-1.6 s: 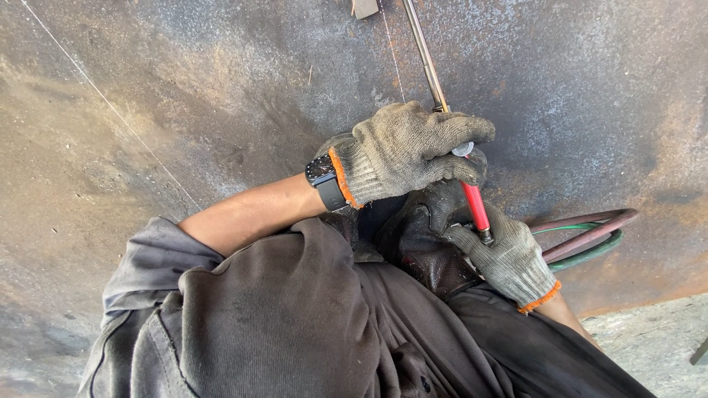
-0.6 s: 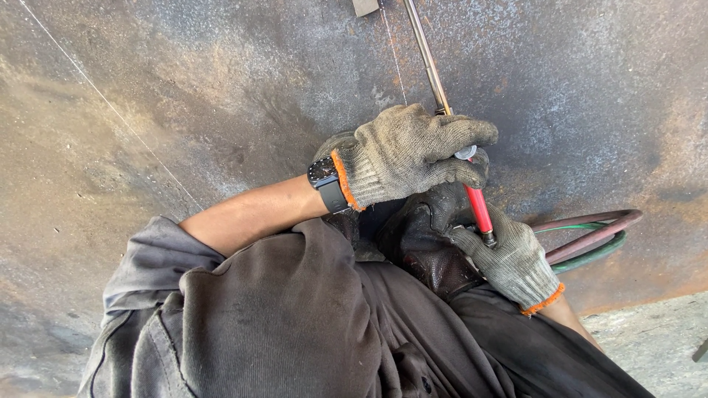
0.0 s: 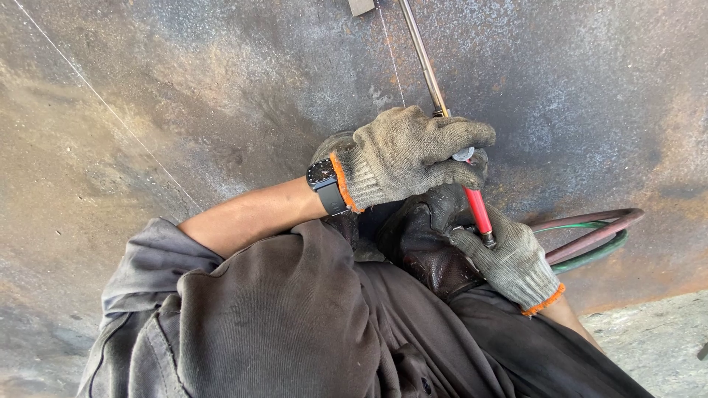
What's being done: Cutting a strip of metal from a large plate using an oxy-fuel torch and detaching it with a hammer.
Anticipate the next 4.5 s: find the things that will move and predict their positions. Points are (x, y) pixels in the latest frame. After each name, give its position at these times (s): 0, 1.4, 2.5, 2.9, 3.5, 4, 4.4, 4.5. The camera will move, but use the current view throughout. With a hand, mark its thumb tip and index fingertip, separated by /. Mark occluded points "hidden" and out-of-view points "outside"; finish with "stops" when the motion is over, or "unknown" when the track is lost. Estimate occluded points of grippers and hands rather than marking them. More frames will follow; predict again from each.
left hand: (475, 186)/(489, 132) (471, 185)/(486, 138) (470, 183)/(485, 142) (471, 186)/(483, 142) (470, 196)/(485, 144) (470, 194)/(483, 147) (470, 200)/(483, 149) (470, 202)/(484, 148)

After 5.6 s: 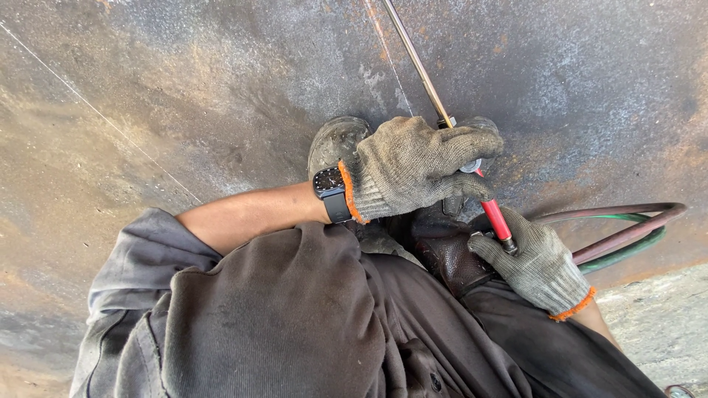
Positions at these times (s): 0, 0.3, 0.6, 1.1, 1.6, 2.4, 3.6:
oxy-fuel cutting torch with red handle: (489, 203) (490, 206) (491, 206) (491, 208) (489, 210) (490, 213) (490, 219)
left hand: (469, 196)/(490, 140) (471, 190)/(497, 141) (467, 194)/(496, 143) (467, 194)/(498, 143) (468, 196)/(494, 147) (468, 202)/(495, 150) (472, 210)/(495, 161)

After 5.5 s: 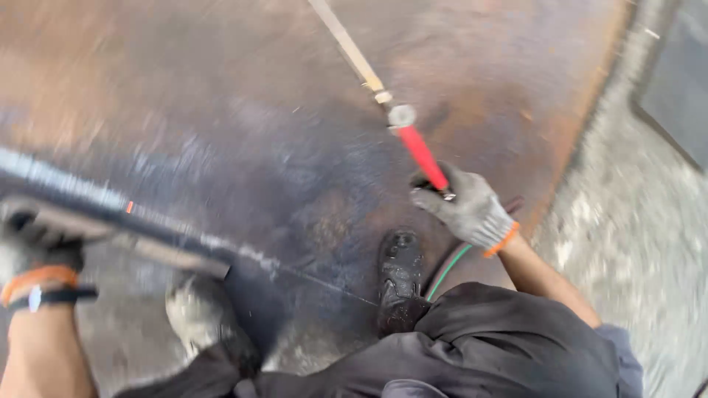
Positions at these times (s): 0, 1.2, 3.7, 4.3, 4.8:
oxy-fuel cutting torch with red handle: (407, 133) (419, 235) (444, 264) (532, 252) (549, 272)
long metal straightedge guide with handle: hidden (194, 262) (345, 386) (254, 312) (243, 315)
right hand: (408, 197)/(414, 182) (438, 314)/(432, 296) (453, 318)/(452, 294) (537, 338)/(524, 319) (557, 357)/(544, 334)

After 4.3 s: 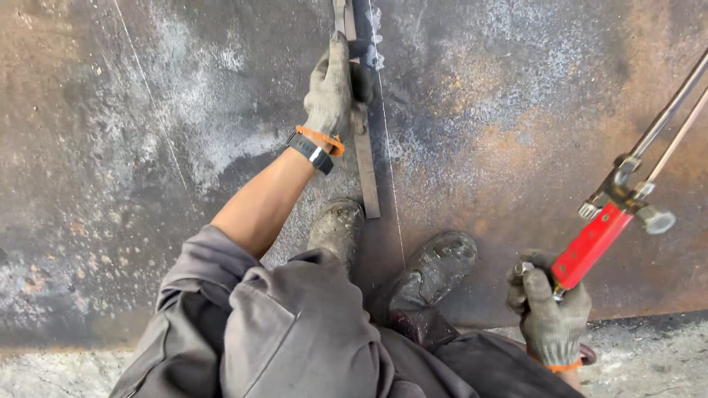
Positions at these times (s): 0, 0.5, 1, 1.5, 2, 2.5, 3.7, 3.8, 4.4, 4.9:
oxy-fuel cutting torch with red handle: (614, 214) (585, 247) (578, 239) (575, 244) (603, 246) (661, 304) (631, 320) (628, 320) (620, 311) (643, 303)
long metal straightedge guide with handle: (350, 44) (347, 32) (356, 27) (360, 25) (359, 17) (358, 24) (405, 126) (404, 129) (411, 132) (389, 41)
left hand: (340, 42)/(356, 48) (339, 24)/(353, 52) (354, 33)/(368, 65) (352, 33)/(370, 65) (352, 34)/(367, 63) (352, 38)/(367, 63) (383, 324)/(366, 295) (382, 324)/(366, 294) (373, 324)/(358, 302) (362, 87)/(340, 56)
right hand: (534, 271)/(531, 257) (519, 298)/(520, 282) (516, 290)/(518, 277) (513, 291)/(518, 279) (528, 291)/(534, 275) (606, 286)/(608, 282) (591, 309)/(594, 302) (590, 310)/(592, 303) (578, 307)/(583, 299) (585, 298)/(590, 292)

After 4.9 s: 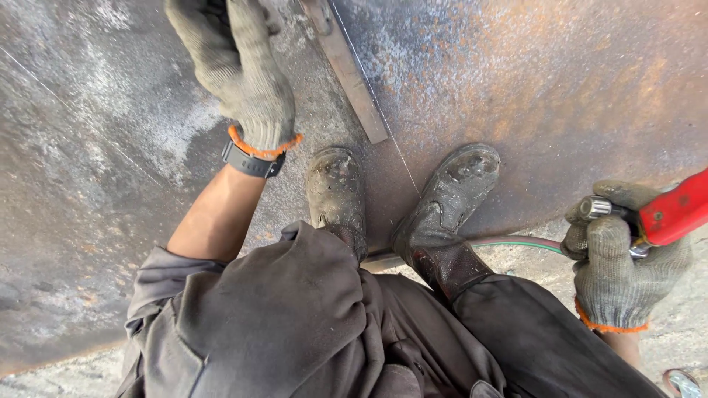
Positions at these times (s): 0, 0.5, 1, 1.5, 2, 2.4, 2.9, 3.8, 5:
oxy-fuel cutting torch with red handle: (684, 206) (636, 24) outside outside outside outside outside outside outside
long metal straightedge guide with handle: (326, 28) (326, 28) (326, 28) (326, 28) (326, 28) (326, 28) (326, 28) outside (346, 23)
left hand: (245, 12)/outside (378, 79)/(371, 25) outside outside outside outside outside (407, 156)/(413, 140) (412, 150)/(408, 129)
right hand: (602, 213)/(611, 202) (546, 154)/(558, 124) (395, 42)/(414, 47) (378, 32)/(399, 33) (378, 29)/(398, 27) (378, 29)/(399, 26) (383, 28)/(401, 24) (413, 16)/(422, 13) (409, 20)/(419, 14)

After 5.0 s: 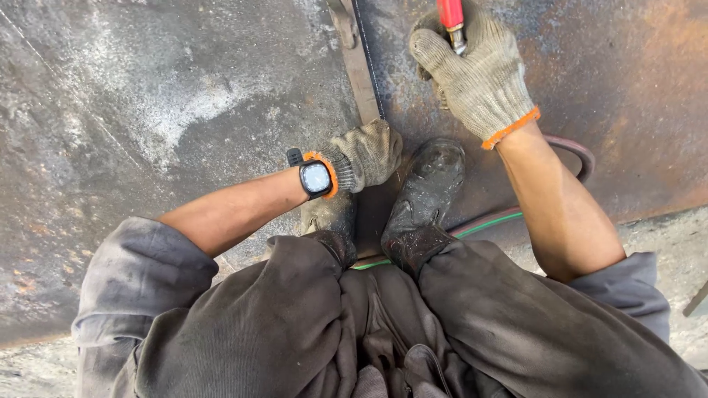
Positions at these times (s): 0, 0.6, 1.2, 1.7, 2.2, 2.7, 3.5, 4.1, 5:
oxy-fuel cutting torch with red handle: (449, 10) outside outside outside outside outside outside outside outside
long metal straightedge guide with handle: (347, 28) outside outside outside (352, 63) stops
left hand: (392, 162)/(392, 141) (397, 143)/(382, 131) (410, 158)/(406, 145) (394, 142)/(404, 137) outside outside outside outside outside
right hand: (418, 39)/(426, 36) (421, 38)/(431, 35) (407, 34)/(427, 33) (412, 43)/(428, 41) (391, 50)/(412, 55) (397, 50)/(426, 50) (401, 41)/(425, 44) (404, 42)/(424, 47) (408, 53)/(427, 51)

